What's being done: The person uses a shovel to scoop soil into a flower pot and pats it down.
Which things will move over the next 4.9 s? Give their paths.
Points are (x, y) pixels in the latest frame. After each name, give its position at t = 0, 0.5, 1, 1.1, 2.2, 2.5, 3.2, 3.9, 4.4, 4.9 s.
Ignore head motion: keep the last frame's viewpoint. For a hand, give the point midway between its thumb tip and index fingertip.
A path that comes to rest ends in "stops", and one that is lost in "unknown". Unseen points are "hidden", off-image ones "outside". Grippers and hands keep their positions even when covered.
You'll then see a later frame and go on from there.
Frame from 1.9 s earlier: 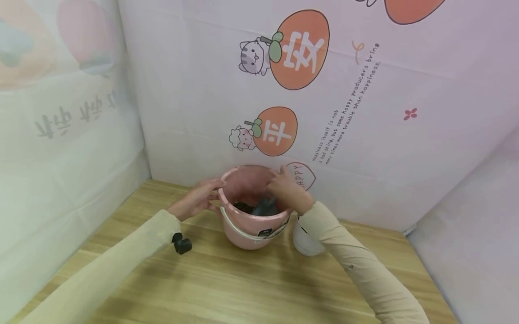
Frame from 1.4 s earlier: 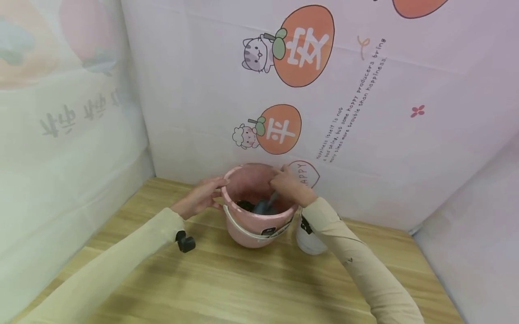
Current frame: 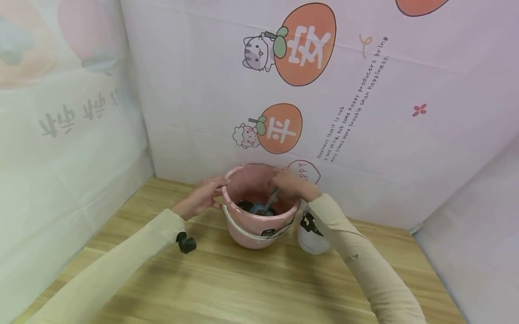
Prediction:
small blue shovel: (267, 204) (266, 201) (265, 199) (266, 199) (274, 186) (276, 185) (281, 182) (294, 181) (312, 183) (331, 192)
right hand: (280, 200) (280, 199) (278, 198) (278, 197) (289, 187) (292, 187) (296, 184) (308, 184) (325, 186) (344, 194)

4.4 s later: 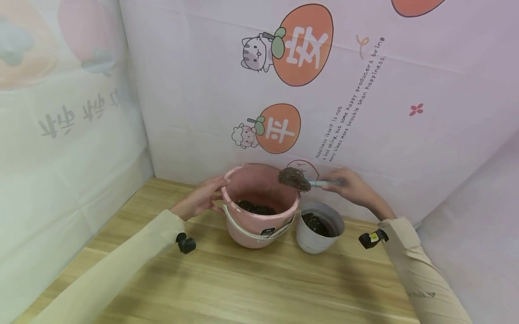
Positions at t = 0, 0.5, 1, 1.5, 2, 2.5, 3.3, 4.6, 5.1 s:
small blue shovel: (311, 183) (330, 191) (342, 206) (347, 213) (344, 211) (343, 208) (331, 174) (283, 185) (276, 193)
right hand: (324, 185) (343, 194) (357, 209) (362, 212) (362, 209) (366, 202) (357, 176) (307, 181) (291, 186)

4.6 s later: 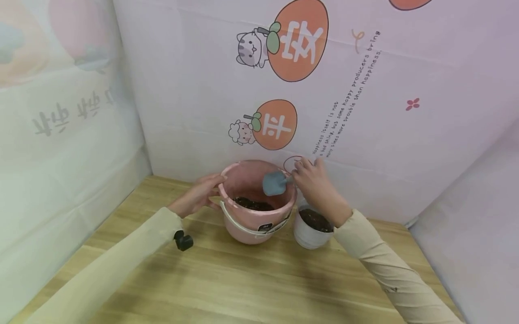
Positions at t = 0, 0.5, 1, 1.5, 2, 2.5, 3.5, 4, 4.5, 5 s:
small blue shovel: (280, 182) (272, 189) (266, 192) (260, 195) (254, 198) (254, 199) (252, 202) (252, 201) (257, 196) (262, 189)
right hand: (304, 177) (288, 183) unknown

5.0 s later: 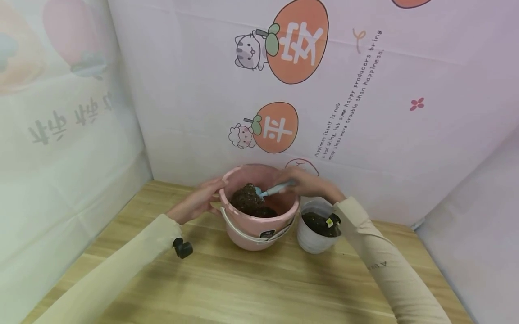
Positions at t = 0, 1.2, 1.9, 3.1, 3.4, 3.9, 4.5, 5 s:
small blue shovel: (264, 193) (275, 186) (294, 184) (341, 196) (344, 202) (346, 209) (348, 210) (347, 205)
right hand: (282, 191) (294, 187) (312, 185) (357, 199) (361, 205) (364, 210) (368, 211) (374, 205)

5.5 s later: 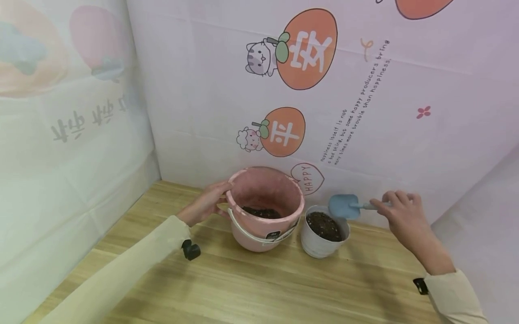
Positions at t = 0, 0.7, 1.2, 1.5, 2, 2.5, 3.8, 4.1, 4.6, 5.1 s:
small blue shovel: (354, 206) (339, 186) (313, 175) (294, 182) (275, 192) (269, 208) (267, 211) (266, 210) (268, 209) (274, 201)
right hand: (381, 206) (367, 190) (340, 177) (321, 178) (296, 183) (280, 200) (287, 204) (282, 206) (286, 204) (291, 199)

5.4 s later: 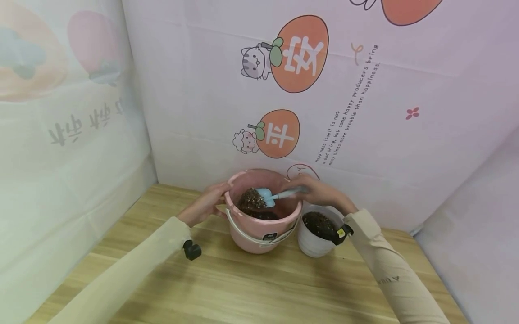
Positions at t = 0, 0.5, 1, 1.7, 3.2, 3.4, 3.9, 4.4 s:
small blue shovel: (272, 197) (277, 191) (287, 187) (308, 178) (341, 209) (342, 216) (341, 212) (342, 207)
right hand: (289, 196) (297, 192) (305, 188) (329, 180) (363, 211) (363, 216) (364, 209) (366, 204)

